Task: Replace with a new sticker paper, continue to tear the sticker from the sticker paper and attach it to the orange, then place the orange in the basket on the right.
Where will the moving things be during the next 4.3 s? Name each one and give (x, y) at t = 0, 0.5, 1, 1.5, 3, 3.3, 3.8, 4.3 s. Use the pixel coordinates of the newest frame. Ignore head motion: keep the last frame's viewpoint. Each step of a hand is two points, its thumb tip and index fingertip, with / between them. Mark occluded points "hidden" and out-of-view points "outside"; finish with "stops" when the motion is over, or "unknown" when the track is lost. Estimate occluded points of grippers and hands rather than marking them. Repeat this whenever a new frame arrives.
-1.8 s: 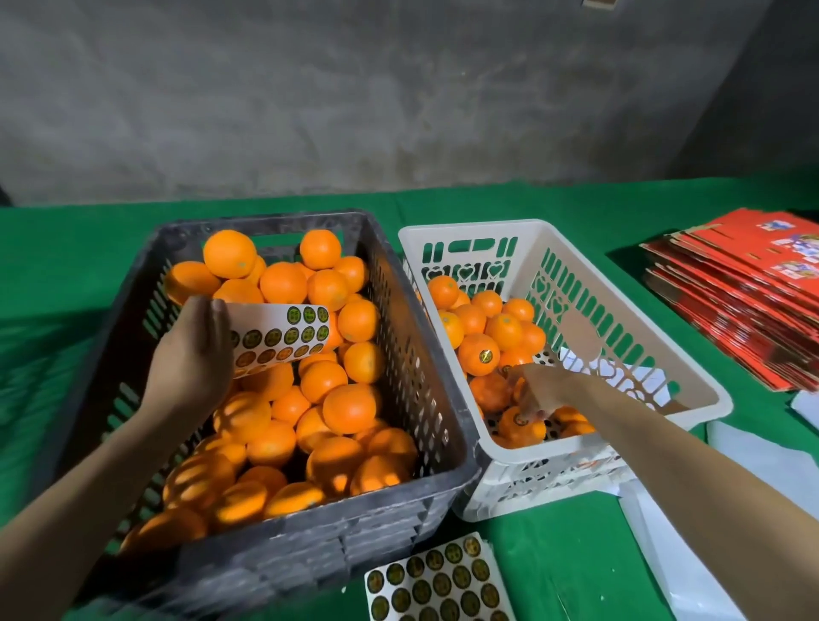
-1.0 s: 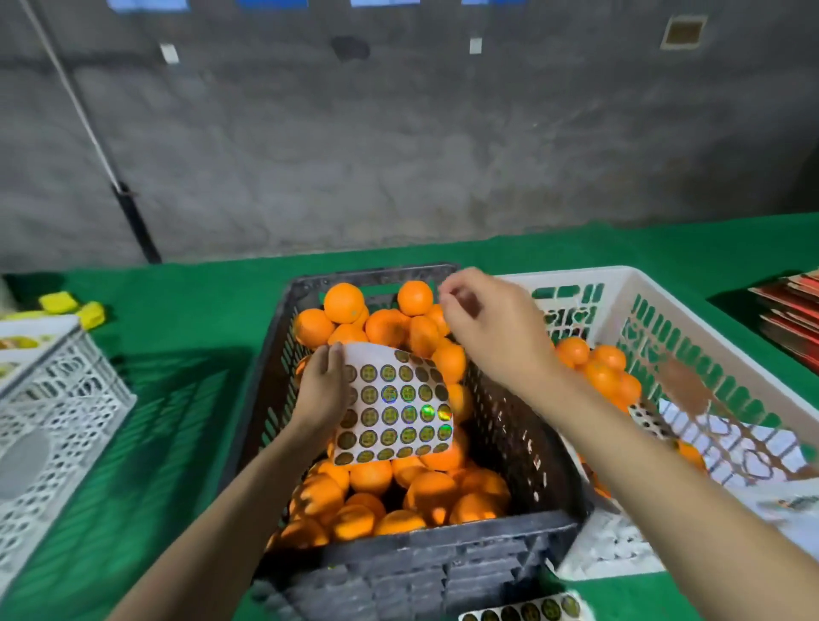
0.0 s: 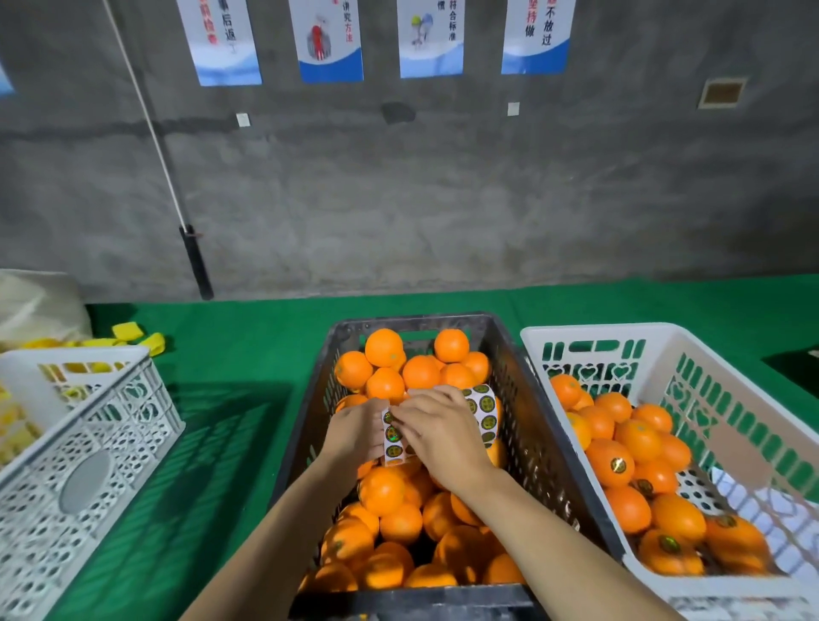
white sheet of round stickers: (429, 423) (422, 410) (423, 404) (381, 423) (358, 402) (356, 402) (384, 410) (398, 422)
orange: (381, 490) (381, 490) (381, 490) (381, 490) (375, 490) (417, 439) (549, 353) (619, 436)
round shiny sticker: hidden hidden hidden hidden (378, 483) (415, 426) hidden hidden
left hand: (386, 408)/(392, 414) (388, 396)/(394, 405) (392, 396)/(400, 401) (325, 383)/(340, 400) (310, 383)/(326, 399) (294, 393)/(309, 402) (318, 389)/(335, 399) (345, 385)/(358, 401)
right hand: (398, 422)/(392, 413) (406, 421)/(397, 414) (405, 409)/(400, 399) (405, 397)/(404, 403) (382, 517)/(387, 454) (408, 457)/(420, 446) (569, 353)/(523, 354) (569, 369)/(536, 362)

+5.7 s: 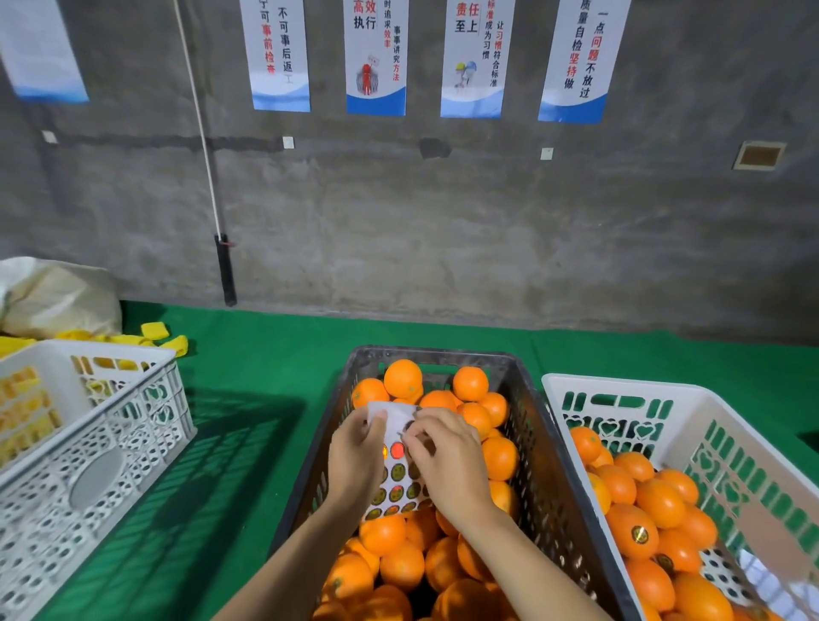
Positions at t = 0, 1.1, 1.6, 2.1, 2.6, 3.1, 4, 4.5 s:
white sheet of round stickers: (394, 461) (395, 423) (394, 423) (396, 428) (397, 430) (397, 429) (400, 433) (397, 421)
orange: (383, 533) (383, 533) (383, 533) (378, 530) (377, 528) (374, 530) (370, 524) (499, 408)
left hand: (382, 411)/(376, 438) (364, 400)/(371, 405) (362, 400)/(367, 404) (363, 401)/(368, 405) (363, 402)/(369, 404) (368, 403)/(375, 414) (368, 403)/(377, 419) (346, 404)/(361, 424)
right hand: (408, 435)/(407, 439) (387, 519)/(387, 516) (383, 539)/(388, 510) (373, 550)/(390, 506) (370, 536)/(389, 502) (382, 560)/(387, 503) (371, 559)/(381, 495) (502, 403)/(491, 433)

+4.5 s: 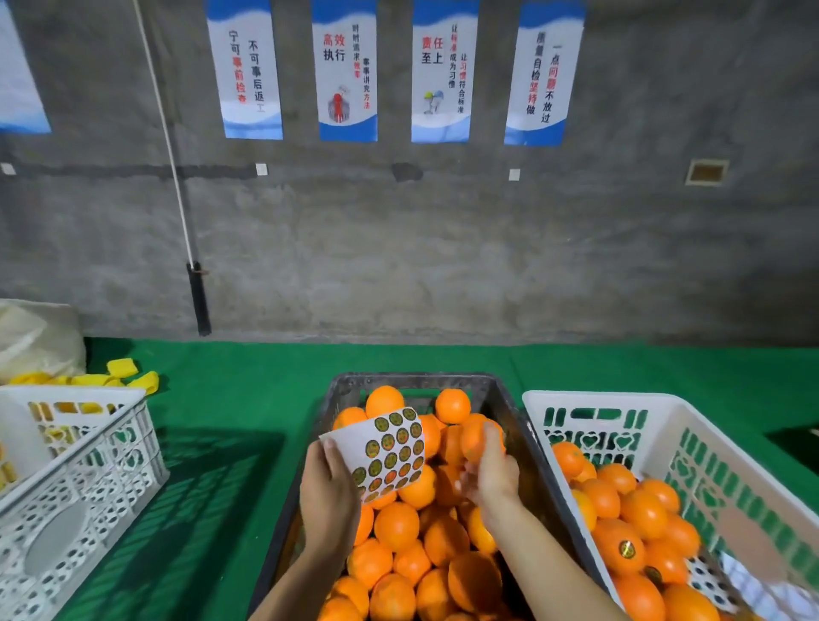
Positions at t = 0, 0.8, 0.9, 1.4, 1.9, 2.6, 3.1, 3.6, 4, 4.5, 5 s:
white sheet of round stickers: (380, 452) (397, 492) (392, 488) (383, 498) (387, 504) (390, 513) (371, 474) (378, 484) stops
orange: (480, 438) (689, 609) stops
round shiny sticker: hidden hidden hidden hidden hidden (400, 457) (451, 520) (451, 562) (452, 536) (456, 559) (459, 582)
left hand: (328, 438)/(344, 458) (341, 438)/(357, 463) (340, 439)/(355, 464) (391, 453)/(395, 471) (384, 455)/(374, 464) (375, 451)/(371, 470) (341, 446)/(345, 460) (348, 450)/(349, 464) (349, 450)/(349, 469) (349, 449)/(351, 467) (350, 451)/(346, 474)
right hand: (485, 425)/(476, 456) (482, 419)/(471, 422) (437, 429)/(429, 439) (385, 465)/(389, 441) (388, 462)/(386, 465) (405, 456)/(407, 480) (448, 517)/(456, 519) (454, 564)/(452, 558) (454, 537)/(455, 532) (459, 569)/(468, 558) (452, 580)/(459, 543)

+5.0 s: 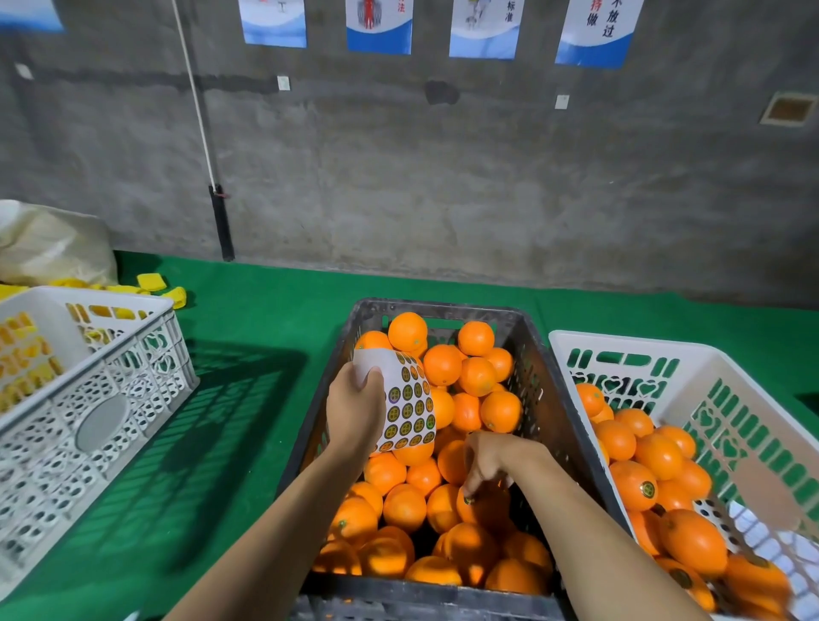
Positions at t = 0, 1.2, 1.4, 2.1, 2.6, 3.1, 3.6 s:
white sheet of round stickers: (401, 401) (402, 402) (405, 404) (404, 403) (405, 411) (404, 425) (411, 411)
orange: (484, 503) (526, 357) (554, 360) (734, 527) stops
left hand: (373, 369)/(368, 389) (373, 365)/(367, 389) (375, 366)/(367, 391) (388, 371)/(387, 387) (410, 369)/(416, 381) (379, 361)/(394, 395) (408, 377)/(406, 400)
right hand: (463, 494)/(471, 464) (543, 332)/(534, 349) (588, 347)/(539, 350) (417, 382)/(420, 365) (412, 385)/(413, 363) (399, 403)/(400, 375) (412, 386)/(416, 389)

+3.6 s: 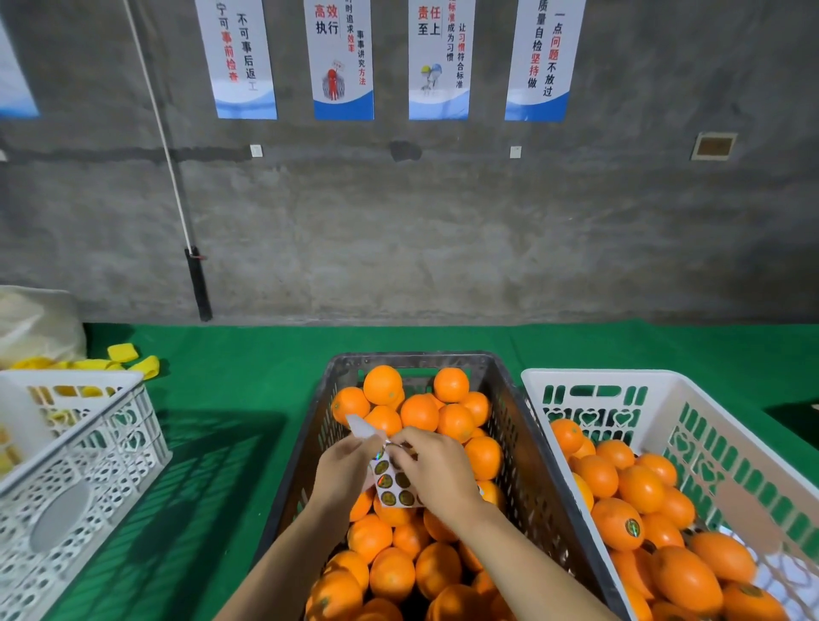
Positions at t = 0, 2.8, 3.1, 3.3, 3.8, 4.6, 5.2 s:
white sheet of round stickers: (388, 470) (375, 467) (369, 459) (379, 441) (386, 475) (382, 458) (387, 463)
orange: (335, 595) hidden (361, 526) (430, 454) (554, 397) (695, 535) (695, 535)
left hand: (382, 434)/(382, 458) (337, 424)/(343, 437) (321, 421)/(323, 447) (320, 412)/(325, 431) (341, 430)/(348, 447) (375, 433)/(384, 452) (373, 433)/(376, 461)

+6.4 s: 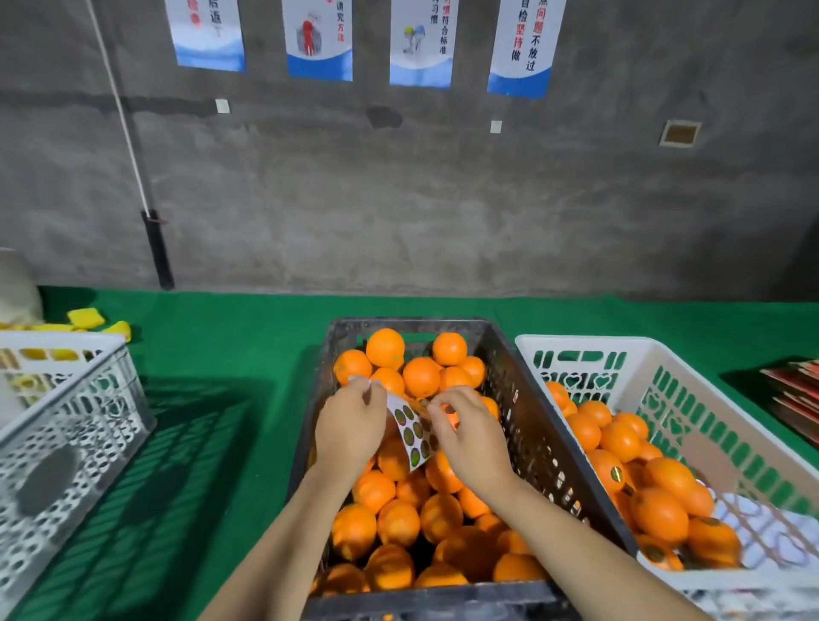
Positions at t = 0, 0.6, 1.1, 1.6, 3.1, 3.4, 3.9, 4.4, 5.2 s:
white sheet of round stickers: (404, 425) (411, 469) (416, 479) (414, 481) (404, 442) (408, 446) (421, 431) (405, 414) (403, 421)
orange: (466, 553) (466, 553) (466, 553) (466, 553) (464, 428) (551, 370) (426, 538) stops
round shiny sticker: hidden (471, 521) (470, 537) (470, 537) (469, 411) hidden hidden hidden hidden
left hand: (377, 383)/(366, 413) (403, 402)/(396, 403) (416, 410)/(409, 421) (406, 407)/(401, 402) (378, 392)/(367, 384) (380, 392)/(372, 390) (380, 388)/(382, 409) (380, 392)/(396, 393) (409, 401)/(403, 403)
right hand: (432, 405)/(428, 408) (469, 513)/(467, 515) (465, 535)/(467, 525) (468, 536)/(470, 524) (447, 429)/(458, 427) (582, 367)/(514, 375) (535, 369)/(515, 372) (406, 431)/(412, 407) (419, 436)/(417, 417)

